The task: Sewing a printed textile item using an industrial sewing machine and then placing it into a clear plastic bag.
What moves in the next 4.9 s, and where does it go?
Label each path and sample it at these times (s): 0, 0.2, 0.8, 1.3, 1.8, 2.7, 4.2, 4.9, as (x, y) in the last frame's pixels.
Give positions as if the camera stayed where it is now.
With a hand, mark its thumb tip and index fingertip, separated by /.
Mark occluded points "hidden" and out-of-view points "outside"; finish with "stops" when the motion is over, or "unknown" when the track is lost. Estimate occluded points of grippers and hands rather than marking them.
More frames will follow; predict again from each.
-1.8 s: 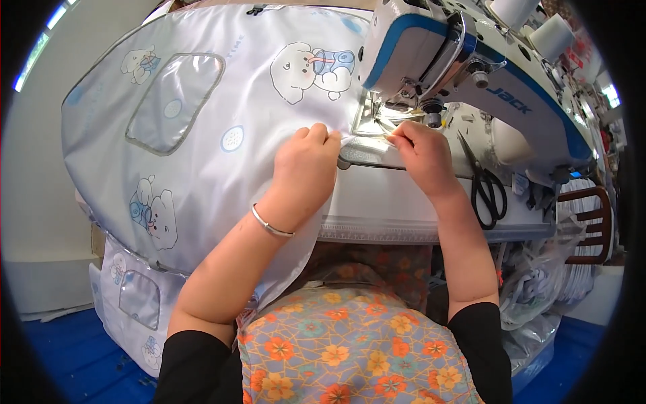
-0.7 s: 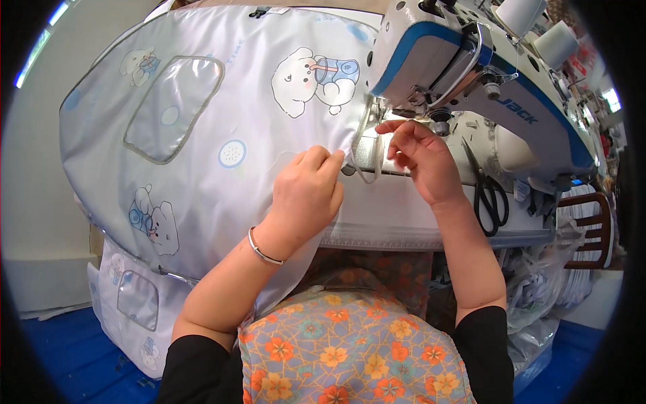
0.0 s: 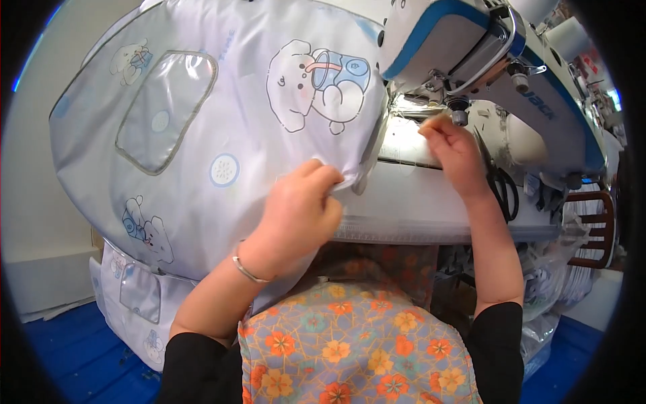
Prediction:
lavender puppy-print fabric cover with clear pocket: (207, 141) (206, 145) (207, 151) (208, 147) (204, 158) (197, 161) (201, 159) (203, 165)
gray binding tape: (368, 165) (368, 165) (368, 165) (373, 160) (370, 176) (370, 176) (391, 161) (406, 151)
left hand: (322, 196)/(331, 185) (336, 202)/(339, 189) (337, 209)/(344, 191) (337, 206)/(344, 187) (327, 229)/(327, 225) (330, 203)/(344, 168) (342, 208)/(349, 179) (335, 209)/(347, 187)
right hand: (419, 136)/(423, 138) (397, 154)/(401, 150) (414, 144)/(414, 151) (380, 165)/(375, 159) (417, 130)/(416, 136) (435, 155)/(433, 147) (408, 155)/(404, 150) (419, 155)/(420, 146)

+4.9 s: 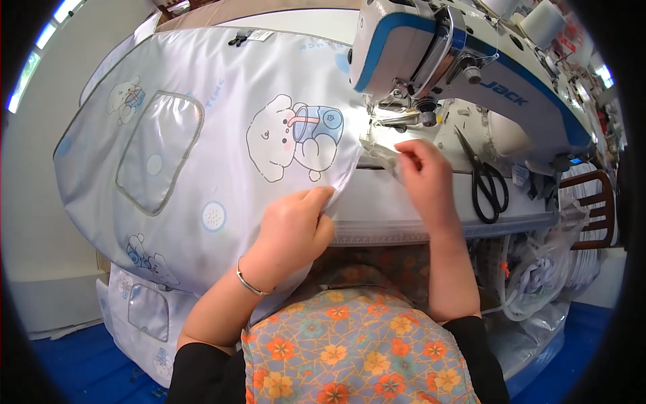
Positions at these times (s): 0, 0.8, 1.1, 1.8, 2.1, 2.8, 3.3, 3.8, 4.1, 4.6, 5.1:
lavender puppy-print fabric cover with clear pocket: (203, 181) (210, 173) (212, 170) (215, 168) (212, 166) (212, 170) (213, 162) (207, 164) (213, 160) (210, 165) (208, 165)
black scissors: (480, 172) (480, 172) (480, 173) (439, 166) (475, 180) (486, 179) stops
gray binding tape: (384, 156) (373, 199) (365, 201) (368, 143) (362, 164) (440, 112) (449, 111) (446, 112) (450, 114) (461, 114) (444, 110)
left hand: (320, 213)/(330, 193) (369, 167)/(382, 153) (374, 163)/(382, 153) (384, 208)/(389, 176) (371, 298)/(379, 277) (369, 153)/(364, 137) (362, 121)/(360, 119) (355, 117)/(354, 114) (358, 138)/(361, 125) (359, 130)/(361, 122) (343, 117)/(344, 116)
right hand: (397, 158)/(397, 149) (397, 258)/(389, 245) (495, 195)/(494, 174) (446, 193)/(437, 164) (482, 208)/(474, 179) (444, 120)/(446, 113) (454, 118)/(458, 114) (454, 121)/(458, 114) (455, 113)/(459, 103) (469, 121)/(474, 119) (448, 118)/(450, 112)

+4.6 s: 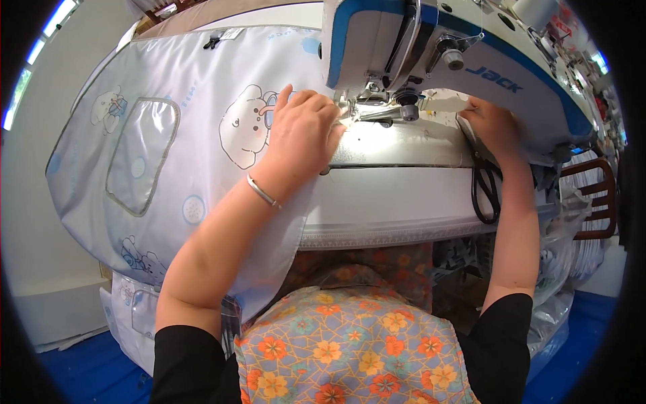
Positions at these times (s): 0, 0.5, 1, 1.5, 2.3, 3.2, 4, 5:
lavender puppy-print fabric cover with clear pocket: (187, 176) (186, 176) (184, 176) (192, 177) (184, 178) (194, 183) (191, 195) (216, 201)
gray binding tape: (450, 106) (430, 102) (434, 107) (448, 115) (440, 113) (425, 106) (455, 119) (455, 119)
left hand: (336, 129)/(338, 121) (318, 117)/(319, 115) (333, 130)/(340, 117) (338, 129)/(341, 120) (300, 151)/(308, 123) (325, 158)/(328, 153) (336, 167)/(335, 163) (361, 168)/(366, 142)
right hand: (460, 113)/(466, 110) (436, 111)/(439, 104) (433, 109)/(435, 94) (456, 115)/(456, 97) (455, 118)/(460, 114) (436, 109)/(438, 110) (420, 169)/(417, 152) (445, 201)/(435, 185)

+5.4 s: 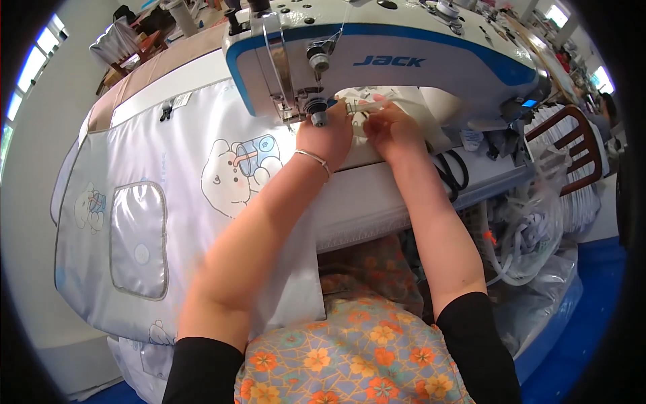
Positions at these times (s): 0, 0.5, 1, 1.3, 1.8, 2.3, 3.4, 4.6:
gray binding tape: (389, 100) (377, 100) (381, 113) (389, 107) (385, 110) (392, 112) (381, 92) (390, 108)
left hand: (348, 119)/(341, 105) (344, 104)/(339, 106) (343, 113)/(339, 114) (343, 110)/(342, 110) (342, 109)/(340, 111) (341, 110)/(341, 111) (346, 110)/(346, 106) (344, 127)/(349, 118)
right hand: (373, 108)/(374, 98) (357, 108)/(364, 112) (367, 123)/(370, 124) (358, 123)/(354, 125) (349, 116)/(347, 116) (369, 116)/(365, 115) (361, 97)/(362, 97) (376, 112)/(365, 112)

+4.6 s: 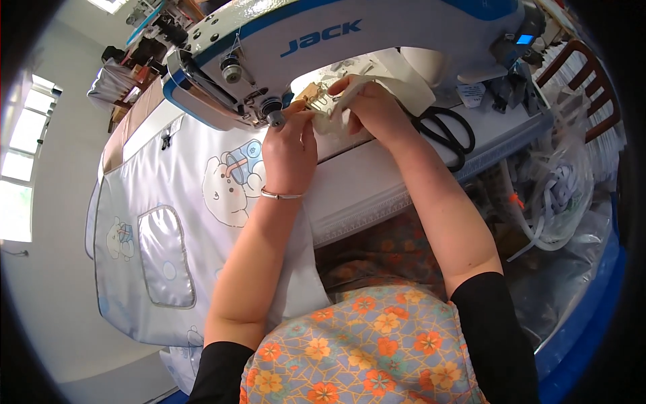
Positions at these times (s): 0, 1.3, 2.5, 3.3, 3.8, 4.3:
lavender puppy-print fabric cover with clear pocket: (198, 230) (198, 230) (198, 230) (185, 251) (179, 256) (175, 252)
black scissors: (428, 125) (428, 125) (428, 125) (407, 137) (290, 209) (264, 199)
gray binding tape: (351, 91) (334, 97) (313, 101) (333, 104) stops
left hand: (308, 123)/(311, 113) (310, 130)/(313, 124) (271, 158)/(273, 145) (255, 196)/(238, 165) (237, 202)/(218, 172) (236, 192)/(226, 169)
right hand: (337, 99)/(327, 101) (328, 120)/(330, 116) (309, 117)/(322, 114) (433, 170)/(419, 136) (263, 202)/(274, 216) (239, 186)/(244, 201)

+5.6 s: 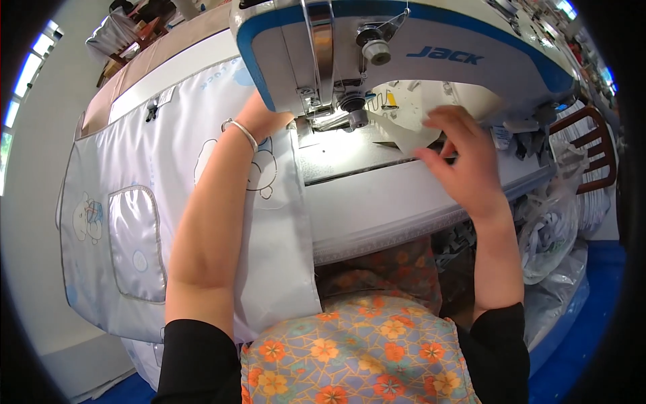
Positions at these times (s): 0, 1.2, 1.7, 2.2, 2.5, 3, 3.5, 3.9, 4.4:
lavender puppy-print fabric cover with clear pocket: (182, 222) (168, 229) (166, 235) (181, 281) (187, 284) (180, 262) (172, 253) (164, 258) (171, 258)
gray binding tape: (409, 133) (389, 100) (413, 119) (413, 119) (413, 119) (413, 119) (413, 119) (413, 119) (387, 114)
left hand: (293, 108)/(297, 99) (294, 87)/(295, 77) (264, 127)/(269, 107) (304, 175)/(304, 147) (308, 170)/(304, 150) (308, 166)/(305, 151) (303, 172)/(301, 157) (296, 173)/(297, 161) (301, 168)/(303, 155)
right hand: (425, 146)/(426, 131) (402, 109)/(404, 106) (341, 223)/(312, 206) (329, 262)/(315, 259) (346, 252)/(328, 251) (347, 65)/(348, 46) (340, 68)/(336, 48) (351, 134)/(350, 109) (350, 129)/(348, 109)

